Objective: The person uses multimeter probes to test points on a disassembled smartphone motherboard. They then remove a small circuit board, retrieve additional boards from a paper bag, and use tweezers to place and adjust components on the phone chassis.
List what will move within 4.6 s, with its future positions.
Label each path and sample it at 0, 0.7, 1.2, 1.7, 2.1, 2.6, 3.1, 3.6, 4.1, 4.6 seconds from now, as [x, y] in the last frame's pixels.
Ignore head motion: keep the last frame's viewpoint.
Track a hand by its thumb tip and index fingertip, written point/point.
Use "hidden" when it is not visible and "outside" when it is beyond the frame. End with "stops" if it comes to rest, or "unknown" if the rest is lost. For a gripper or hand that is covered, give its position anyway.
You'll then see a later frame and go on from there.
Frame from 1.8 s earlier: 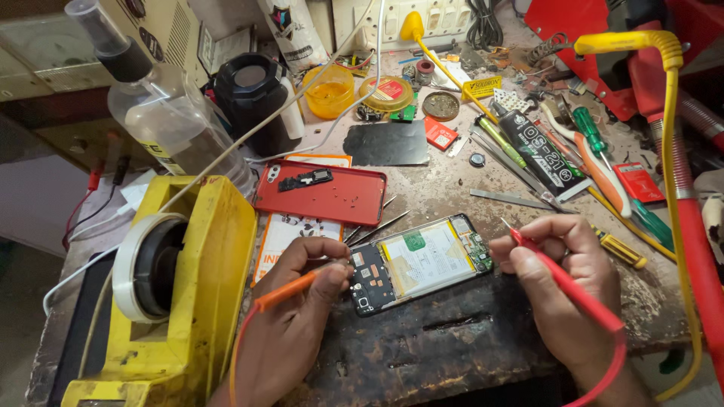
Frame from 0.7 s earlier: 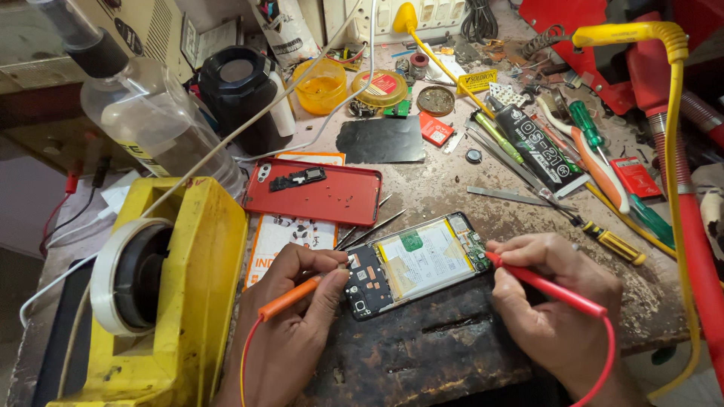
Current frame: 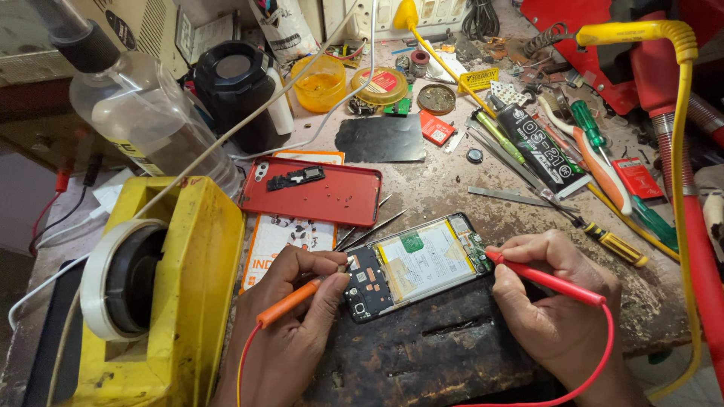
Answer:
left hand: [341, 278]/[331, 273] [341, 278]/[332, 270] [340, 281]/[331, 274] [339, 283]/[330, 275] [336, 281]/[330, 268] [331, 282]/[320, 273] stops

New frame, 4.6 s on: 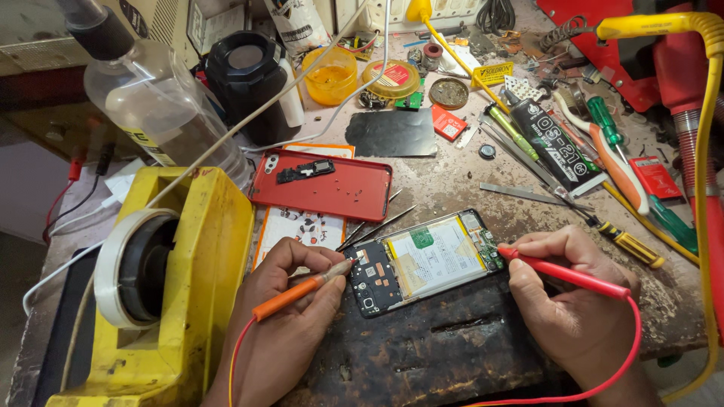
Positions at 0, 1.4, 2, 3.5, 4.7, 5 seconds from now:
left hand: [340, 280]/[329, 266] [339, 281]/[327, 268] [344, 282]/[331, 275] [349, 284]/[338, 278] stops

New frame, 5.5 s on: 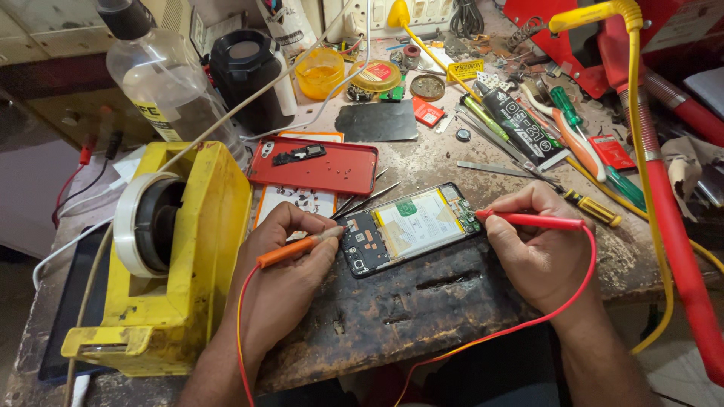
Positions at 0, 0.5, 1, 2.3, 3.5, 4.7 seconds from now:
red test probe: [531, 220] [531, 221] [532, 220] [532, 221] [526, 99] [517, 130]
orange test probe: [299, 246] [299, 246] [300, 247] [301, 247] hidden [510, 138]
disassembled smartphone: [409, 230] [409, 230] [409, 230] [409, 230] [433, 213] [428, 211]
left hand: [337, 238]/[326, 235] [336, 238]/[326, 235] [337, 238]/[327, 235] [335, 238]/[325, 235] [457, 272]/[419, 190] [437, 247]/[425, 175]
right hand: [491, 219]/[495, 213] [490, 217]/[494, 212] [490, 217]/[495, 211] [493, 219]/[495, 213] [551, 160]/[521, 113] [481, 204]/[480, 194]

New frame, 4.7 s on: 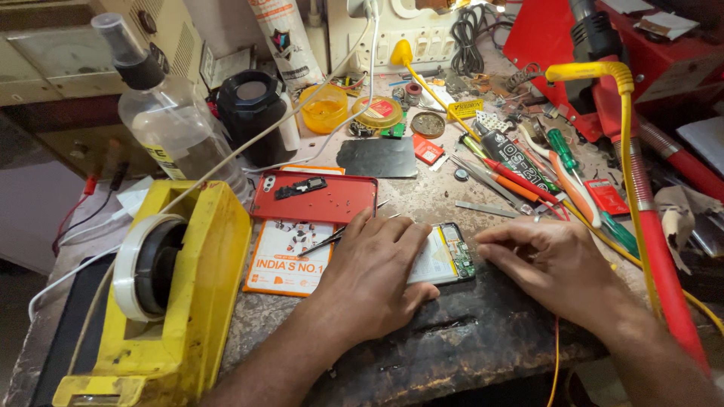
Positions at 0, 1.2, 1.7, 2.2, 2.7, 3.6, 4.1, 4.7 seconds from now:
disassembled smartphone: [428, 258] [424, 253] [425, 254] [429, 253] [423, 250] [424, 199] stops
small green circuit board: [460, 256] [460, 256] [460, 256] [460, 256] [479, 255] [447, 269] [440, 260] [440, 252]
left hand: [435, 297]/[426, 223] [427, 289]/[426, 228] [427, 289]/[426, 227] [428, 289]/[429, 221] [437, 285]/[429, 214] [419, 243]/[417, 237] [430, 272]/[431, 251] [431, 266]/[429, 244]
right hand: [480, 253]/[479, 242] [481, 255]/[453, 239] [476, 256]/[451, 237] [469, 281]/[455, 231] [486, 262]/[487, 255] [470, 260]/[469, 242] [441, 281]/[455, 250] [442, 276]/[443, 237]

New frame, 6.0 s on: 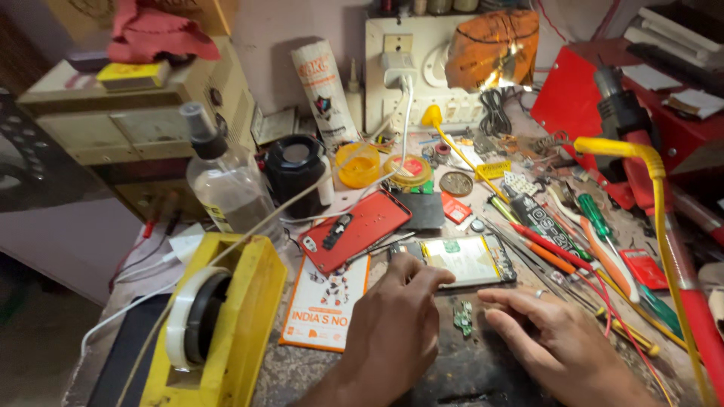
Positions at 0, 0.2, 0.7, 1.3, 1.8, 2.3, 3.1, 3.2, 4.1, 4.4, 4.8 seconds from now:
white and orange paper bag: [325, 95] [325, 95] [325, 95] [325, 95] [325, 95] [325, 95] [325, 95] [333, 95] [381, 16] [522, 209] [443, 290]
left hand: [430, 302]/[448, 278] [439, 293]/[445, 273] [438, 282]/[435, 265] [446, 290]/[434, 266] [449, 291]/[438, 272] [453, 302]/[439, 286] [450, 293]/[436, 265] [449, 290]/[438, 262] [451, 283]/[418, 235] [493, 323]/[383, 223] [445, 320]/[438, 254]
right hand: [493, 319]/[481, 295] [487, 294]/[489, 269] [325, 59]/[317, 19] [320, 66]/[301, 23] [444, 102]/[452, 110] [444, 121]/[441, 121] [307, 64]/[275, 0] [325, 91]/[313, 58] outside [534, 192]/[587, 166] [498, 371]/[507, 337]

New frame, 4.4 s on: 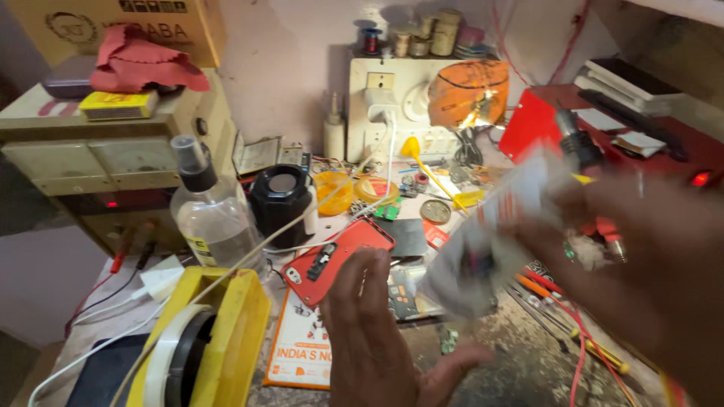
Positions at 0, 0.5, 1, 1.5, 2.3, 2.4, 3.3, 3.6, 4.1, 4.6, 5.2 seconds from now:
white and orange paper bag: [492, 237] [439, 329] [425, 373] [424, 357] [420, 343] [420, 343] [411, 319] [417, 327] stops
dark spare circuit boards: hidden hidden hidden hidden hidden [471, 338] [523, 360] [526, 367] [522, 362] stops
left hand: [483, 355]/[380, 264] [436, 353]/[428, 289] outside/[410, 328] [411, 396]/[408, 326] [412, 381]/[392, 311] [417, 378]/[392, 311] [424, 361]/[385, 287] [434, 375]/[385, 292] [429, 386]/[387, 304] [427, 377]/[383, 302] [424, 375]/[384, 305]
right hand: [512, 231]/[555, 209] [489, 401]/[496, 366] [443, 389]/[428, 356] [451, 377]/[444, 354] [480, 336]/[472, 331] [483, 329]/[467, 324] [565, 405]/[558, 385] outside/[559, 398] [525, 384]/[538, 355] [533, 384]/[537, 354] [551, 379]/[553, 363]

